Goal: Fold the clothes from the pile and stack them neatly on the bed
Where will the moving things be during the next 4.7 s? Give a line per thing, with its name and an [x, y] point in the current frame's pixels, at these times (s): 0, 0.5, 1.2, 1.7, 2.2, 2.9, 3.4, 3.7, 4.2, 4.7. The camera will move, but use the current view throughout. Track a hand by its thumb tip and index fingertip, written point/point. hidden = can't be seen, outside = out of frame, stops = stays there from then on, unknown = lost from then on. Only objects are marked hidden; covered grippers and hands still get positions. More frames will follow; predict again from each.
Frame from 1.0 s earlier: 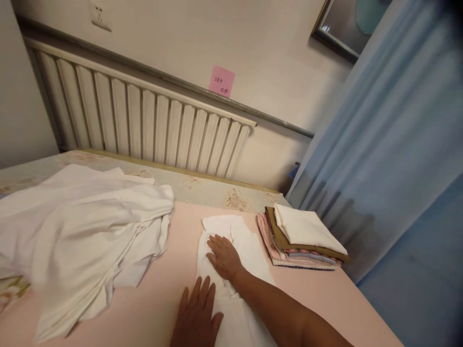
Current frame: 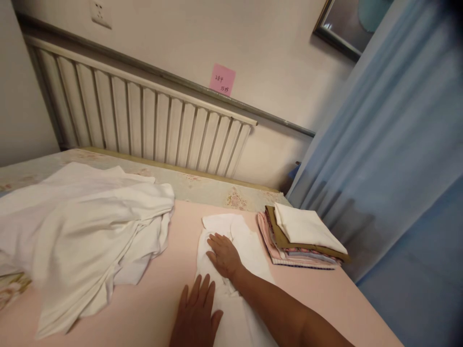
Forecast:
white garment: [237, 284] [237, 284] [237, 284] [237, 284] [237, 284] [237, 284] [237, 284] [237, 284] [242, 296] outside
left hand: [214, 307]/[215, 283] [215, 308]/[216, 284] [217, 309]/[216, 283] [216, 306]/[215, 282] [256, 330]/[259, 303] [255, 330]/[259, 302] outside/[249, 341] outside outside outside
right hand: [209, 252]/[206, 240] [209, 253]/[207, 240] [274, 322]/[267, 295] [281, 324]/[274, 301] [282, 323]/[276, 301] [286, 335]/[276, 314] outside outside outside outside

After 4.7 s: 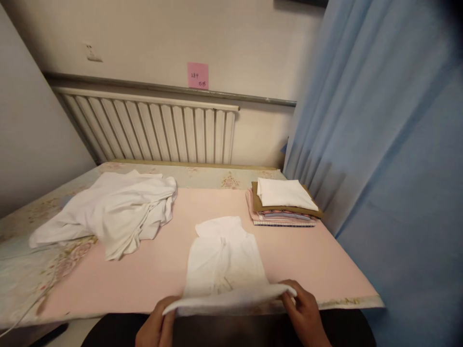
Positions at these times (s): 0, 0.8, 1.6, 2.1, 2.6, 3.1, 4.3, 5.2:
white garment: [226, 270] [223, 247] stops
left hand: [174, 309]/[179, 299] [191, 227]/[192, 231] [216, 252]/[219, 239] [209, 252]/[207, 240] [184, 271]/[183, 280] [193, 272]/[192, 274] [193, 269]/[188, 270] [194, 266]/[184, 272]
right hand: [283, 291]/[277, 289] [250, 224]/[249, 224] [223, 252]/[220, 241] [232, 248]/[232, 237] stops

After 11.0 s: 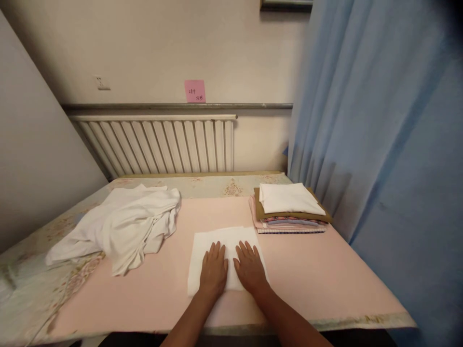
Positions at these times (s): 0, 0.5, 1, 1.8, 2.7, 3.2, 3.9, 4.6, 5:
right hand: [236, 259]/[236, 247] [227, 262]/[224, 252] [234, 263]/[233, 251] [238, 261]/[237, 250] [221, 271]/[219, 258] stops

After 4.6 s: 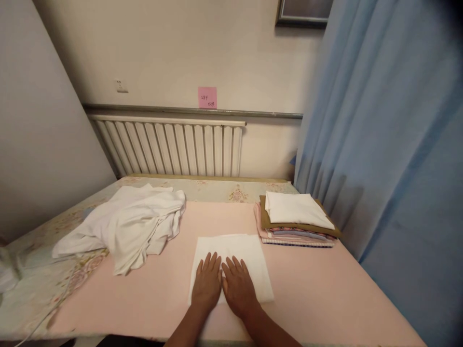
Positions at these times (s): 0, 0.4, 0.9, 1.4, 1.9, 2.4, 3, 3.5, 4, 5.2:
left hand: [219, 270]/[221, 258] [219, 271]/[221, 257] [219, 270]/[221, 257] [220, 270]/[221, 256] [237, 262]/[235, 249] [237, 252]/[233, 239] [237, 258]/[232, 245] [237, 272]/[235, 258] stops
right hand: [224, 277]/[221, 264] [224, 278]/[222, 264] [237, 275]/[236, 262] [253, 274]/[252, 260] [256, 277]/[255, 262] stops

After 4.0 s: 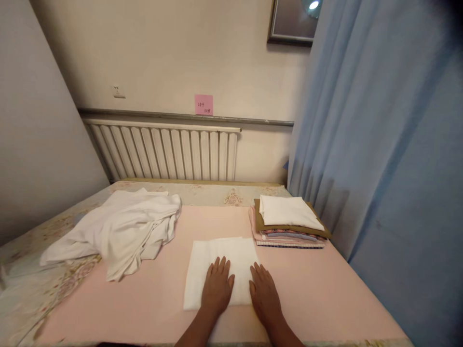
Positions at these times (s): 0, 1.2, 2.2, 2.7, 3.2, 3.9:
right hand: [253, 282]/[251, 268] [253, 282]/[251, 268] [253, 282]/[251, 268] [253, 282]/[251, 268] [254, 280]/[252, 267] [233, 263]/[231, 251]

